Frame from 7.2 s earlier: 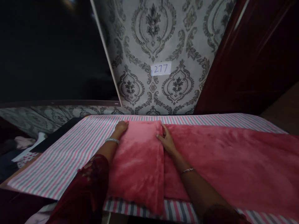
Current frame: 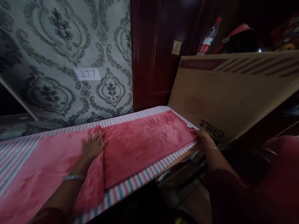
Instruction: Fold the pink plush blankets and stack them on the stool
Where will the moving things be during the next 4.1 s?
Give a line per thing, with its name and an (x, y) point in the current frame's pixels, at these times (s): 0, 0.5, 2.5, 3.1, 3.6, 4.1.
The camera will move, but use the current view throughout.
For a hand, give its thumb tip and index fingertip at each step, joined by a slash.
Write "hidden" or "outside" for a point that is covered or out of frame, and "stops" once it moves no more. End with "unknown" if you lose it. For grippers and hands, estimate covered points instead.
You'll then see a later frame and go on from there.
pink plush blanket: hidden (107, 161) (101, 156) (102, 155) (100, 153) (101, 150)
left hand: (105, 140)/(102, 134) (105, 140)/(102, 133) (141, 132)/(137, 122) (141, 138)/(138, 129) (128, 129)/(123, 120) (126, 124)/(121, 117)

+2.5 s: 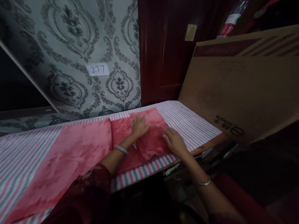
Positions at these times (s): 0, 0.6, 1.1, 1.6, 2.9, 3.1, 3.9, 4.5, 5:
left hand: (148, 125)/(143, 116) (147, 132)/(145, 123) (135, 122)/(130, 113) (133, 118)/(129, 111) (154, 140)/(147, 130) (156, 151)/(149, 136) (152, 157)/(151, 145) (112, 148)/(108, 139) (146, 140)/(142, 129)
right hand: (162, 137)/(159, 128) (157, 146)/(156, 136) (149, 156)/(142, 147) (146, 136)/(143, 134) (148, 120)/(148, 116) (155, 129)/(154, 122) (157, 134)/(157, 127) (157, 134)/(157, 127) (152, 131)/(152, 123)

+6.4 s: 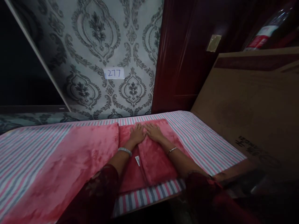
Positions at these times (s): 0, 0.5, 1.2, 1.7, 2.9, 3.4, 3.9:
pink plush blanket: (116, 157) (116, 157) (116, 157) (120, 155) (103, 165) (101, 166) (96, 162)
left hand: (145, 132)/(144, 126) (145, 133)/(143, 126) (158, 151)/(156, 140) (150, 151)/(150, 143) (74, 141)/(94, 143) (72, 145)/(76, 138) (48, 168)/(54, 157)
right hand: (147, 131)/(144, 126) (158, 124)/(159, 120) (160, 152)/(160, 141) (182, 149)/(182, 144) (75, 168)/(79, 144) (129, 149)/(128, 145) (135, 158)/(134, 154)

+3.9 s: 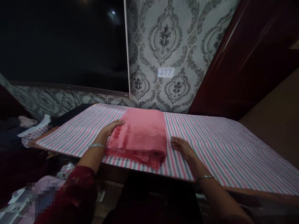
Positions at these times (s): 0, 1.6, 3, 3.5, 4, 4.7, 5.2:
pink plush blanket: (141, 136) (149, 129) (168, 119) (160, 136) (161, 136) (160, 136) (158, 137)
left hand: (125, 125)/(124, 121) (132, 115)/(132, 114) (132, 134)/(138, 124) (130, 144)/(129, 148) (133, 142)/(127, 147) (136, 127)/(135, 127) (139, 116)/(136, 110)
right hand: (174, 141)/(173, 138) (129, 134)/(132, 114) (213, 133)/(211, 129) (197, 153)/(194, 151) (191, 152)/(193, 151) (184, 131)/(183, 129) (177, 119)/(177, 114)

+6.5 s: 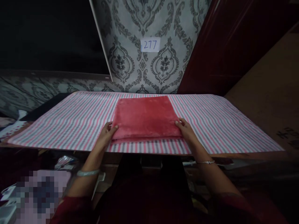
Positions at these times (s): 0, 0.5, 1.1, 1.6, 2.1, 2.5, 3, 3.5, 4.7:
left hand: (120, 125)/(115, 123) (119, 131)/(118, 133) (122, 126)/(117, 131) (122, 121)/(121, 115) (118, 125)/(114, 118) (140, 118)/(135, 108) (138, 122)/(134, 111) (136, 116)/(133, 108) (138, 103)/(138, 98)
right hand: (174, 121)/(174, 120) (176, 125)/(178, 127) (170, 117)/(171, 119) (170, 111)/(170, 114) (159, 124)/(158, 117) (151, 113)/(152, 105) (151, 117)/(153, 109) (149, 114)/(151, 107) (143, 104)/(139, 100)

